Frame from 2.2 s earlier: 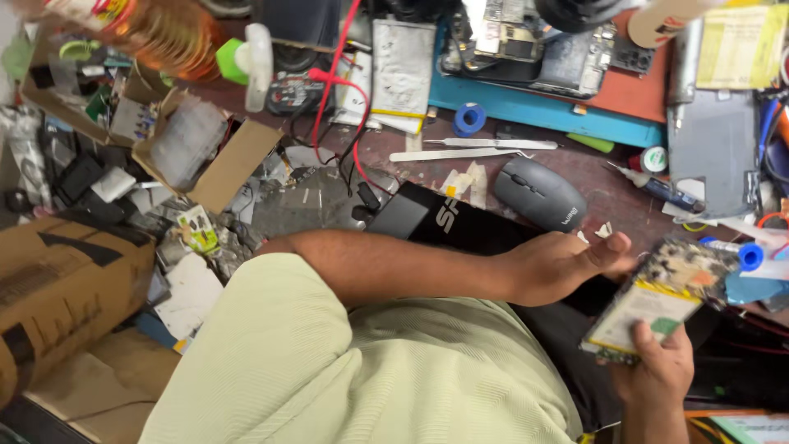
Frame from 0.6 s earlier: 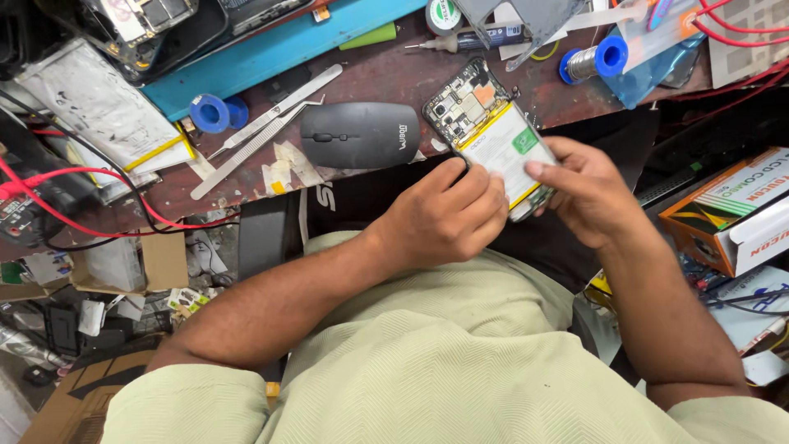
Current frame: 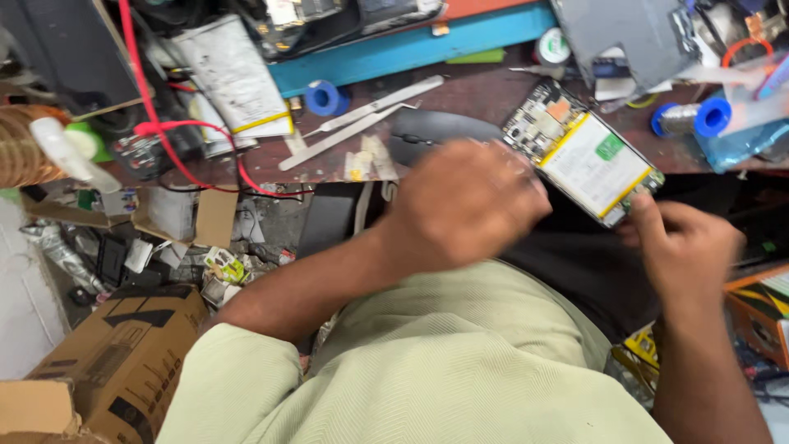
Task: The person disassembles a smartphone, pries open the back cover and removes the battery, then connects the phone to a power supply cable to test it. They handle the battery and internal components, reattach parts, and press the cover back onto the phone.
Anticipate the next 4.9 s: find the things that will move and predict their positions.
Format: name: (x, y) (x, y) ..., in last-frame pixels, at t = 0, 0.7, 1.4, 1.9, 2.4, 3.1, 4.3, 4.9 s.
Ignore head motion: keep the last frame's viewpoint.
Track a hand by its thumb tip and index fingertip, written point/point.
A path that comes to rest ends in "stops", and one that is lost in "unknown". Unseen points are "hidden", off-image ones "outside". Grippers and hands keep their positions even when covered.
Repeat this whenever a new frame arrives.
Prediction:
phone chassis with silver inner plate: (364, 15) outside (380, 44) (357, 59) (340, 59) (327, 61) (475, 227) (506, 242)
black phone battery: (392, 7) outside (396, 29) (380, 43) (365, 48) (352, 46) (504, 253) (511, 281)
hollow dark phone back frame: hidden hidden (403, 85) (385, 98) (377, 105) (383, 101) (381, 88) (381, 88)
left hand: (532, 201)/(531, 191) (343, 39)/outside unknown
right hand: (634, 190)/(630, 215) (413, 32)/outside (458, 52)/(447, 25) unknown

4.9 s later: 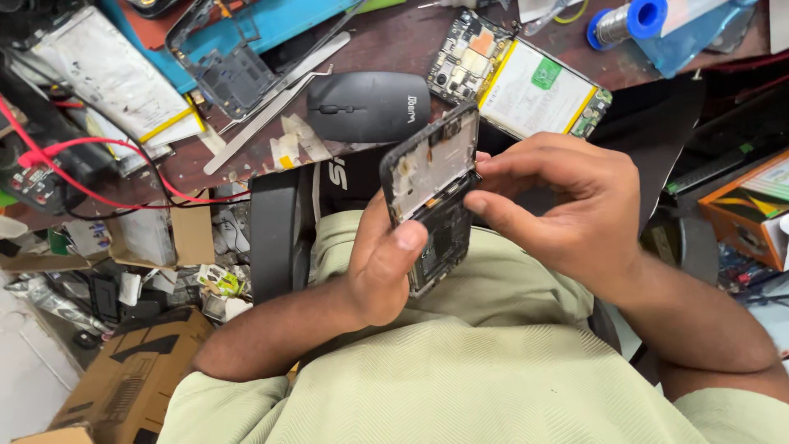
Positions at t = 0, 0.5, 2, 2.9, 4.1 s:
phone chassis with silver inner plate: (432, 197) (452, 188) (459, 175) (423, 175) (374, 306)
black phone battery: (441, 241) (444, 225) hidden (423, 200) (368, 331)
curved metal tweezers: (261, 121) (261, 121) (261, 121) (261, 121) (239, 130)
left hand: (410, 229)/(458, 169) (379, 171)/(474, 169) (398, 201)/(472, 163) (371, 149)/(441, 139) (287, 406)/(431, 266)
right hand: (479, 195)/(487, 166) (498, 177)/(513, 176) (436, 232)/(450, 203) outside (268, 165)/(247, 146)

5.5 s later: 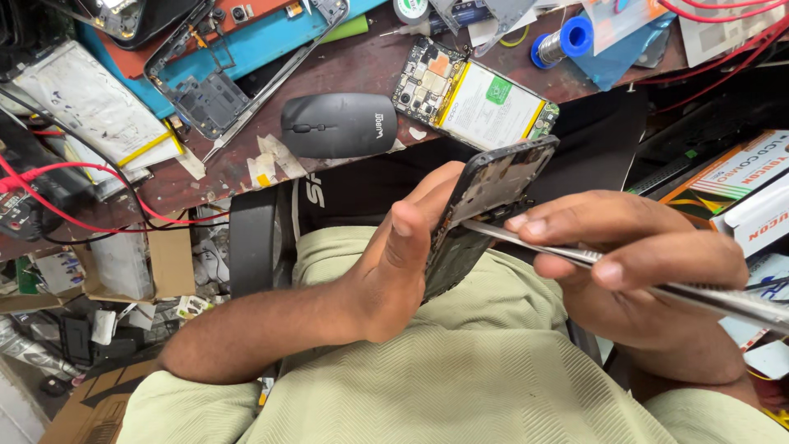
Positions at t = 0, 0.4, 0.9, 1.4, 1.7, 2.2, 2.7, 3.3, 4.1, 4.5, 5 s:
phone chassis with silver inner plate: (481, 210) (491, 218) (485, 255) (479, 261) (473, 262) (482, 257) (468, 262) (467, 259) (483, 252) (463, 277) (466, 313)
black phone battery: (456, 257) (468, 259) (475, 277) (467, 287) (457, 293) (466, 287) (468, 286) (455, 294) (482, 281) (457, 308) (427, 340)
curved metal tweezers: (629, 271) (613, 223) (602, 185) (589, 241) (575, 247) (597, 286) (566, 201) (568, 294) (601, 206) (511, 276) (485, 310)
left hand: (396, 221)/(508, 188) (425, 235)/(517, 195) (460, 237)/(513, 220) (458, 273)/(491, 227) (455, 267)/(491, 227) (461, 266)/(487, 213) (453, 285)/(474, 215) (447, 273)/(460, 208) (473, 267)/(504, 226) (444, 283)/(465, 265) (464, 287)/(463, 317)
right hand: (545, 260)/(617, 249) (546, 229)/(586, 211) (520, 235)/(530, 226) (511, 268)/(523, 259) (514, 258)/(519, 252) (513, 277)/(526, 277) (502, 258)/(504, 247) (495, 285)/(507, 278) (505, 265)/(532, 237) (531, 295)/(535, 256) (493, 323)/(514, 312)

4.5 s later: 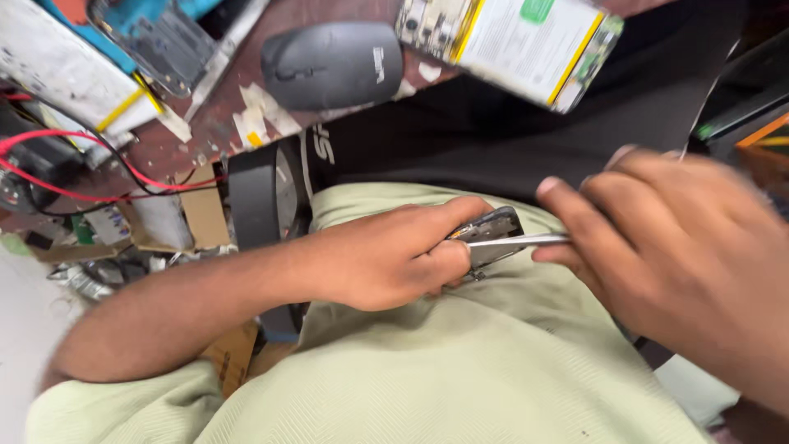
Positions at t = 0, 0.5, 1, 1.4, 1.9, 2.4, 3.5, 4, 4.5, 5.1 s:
phone chassis with silver inner plate: (485, 241) (488, 277) (452, 322) (424, 252) (390, 254) (223, 191) (112, 78) stops
black phone battery: (476, 276) (441, 309) (410, 340) (393, 315) (426, 309) (525, 209) (504, 126) (373, 180) (397, 167) (693, 126)
curved metal tweezers: (542, 241) (512, 274) (493, 308) (564, 233) (461, 282) (592, 219) (612, 92) outside hidden hidden
left hand: (460, 249)/(489, 226) (486, 250)/(485, 279) (493, 270)/(499, 295) (451, 294)/(477, 228) (410, 222)/(435, 200) (193, 174)/(164, 132) (185, 150)/(112, 117) (377, 168)/(382, 149) (382, 151)/(381, 154) (499, 82)/(519, 94)
right hand: (567, 262)/(575, 215) (520, 287)/(546, 275) (517, 291)/(549, 282) (526, 268)/(554, 232) (462, 279)/(442, 269) (551, 192)/(574, 164) (533, 160)/(541, 123) outside unknown

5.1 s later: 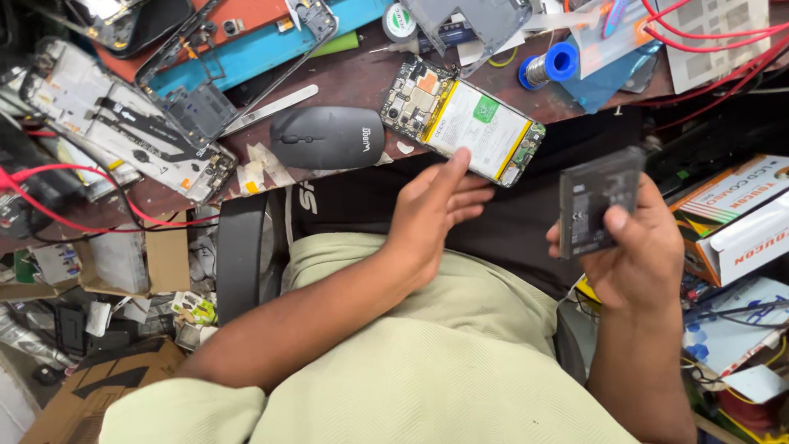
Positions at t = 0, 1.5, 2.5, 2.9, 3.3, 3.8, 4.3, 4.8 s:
opened phone with white and yellow battery: (464, 121) (475, 220) (437, 208) (440, 214) (459, 211) (450, 199) (466, 214) (472, 216)
black phone battery: (600, 203) (543, 251) (608, 314) (614, 324) (623, 305) (610, 290) (541, 254) (542, 259)
left hand: (459, 160)/(475, 170) (489, 257)/(468, 214) (424, 236)/(390, 192) (425, 241)/(390, 200) (455, 247)/(427, 190) (470, 251)/(451, 188) (474, 261)/(458, 210) (492, 264)/(469, 220)
right hand: (613, 215)/(603, 181) (512, 283)/(557, 229) (659, 295)/(600, 265) (663, 303)/(603, 277) (673, 289)/(613, 257) (652, 274)/(593, 245) (524, 298)/(558, 240) (511, 294)/(551, 242)

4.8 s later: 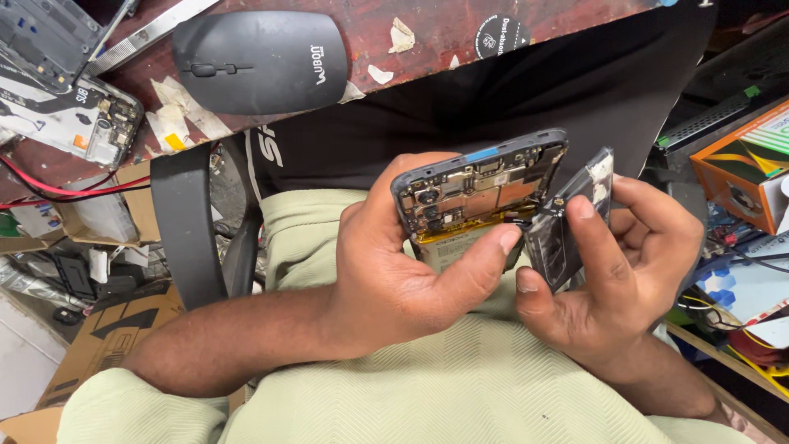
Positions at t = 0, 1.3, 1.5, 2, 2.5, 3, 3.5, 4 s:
opened phone with white and yellow battery: (476, 200) (446, 196) (434, 199) (436, 191) (430, 195) (339, 182) (189, 109) (170, 63)
black phone battery: (570, 222) (537, 240) (519, 242) (515, 251) (502, 234) (434, 201) (285, 100) (260, 48)
red charging cable with white plug: hidden hidden hidden hidden hidden hidden (729, 20) (774, 112)
left hand: (502, 240)/(472, 178) (469, 211)/(448, 201) (456, 215)/(447, 188) (454, 205)/(453, 179) (447, 207)/(454, 192) (340, 155)/(315, 108) (126, 45)/outside outside
right hand: (525, 265)/(585, 200) (498, 275)/(623, 183) (500, 267)/(591, 172) (500, 275)/(594, 239) (507, 250)/(563, 159) (613, 189)/(567, 122) (673, 43)/(667, 44) outside

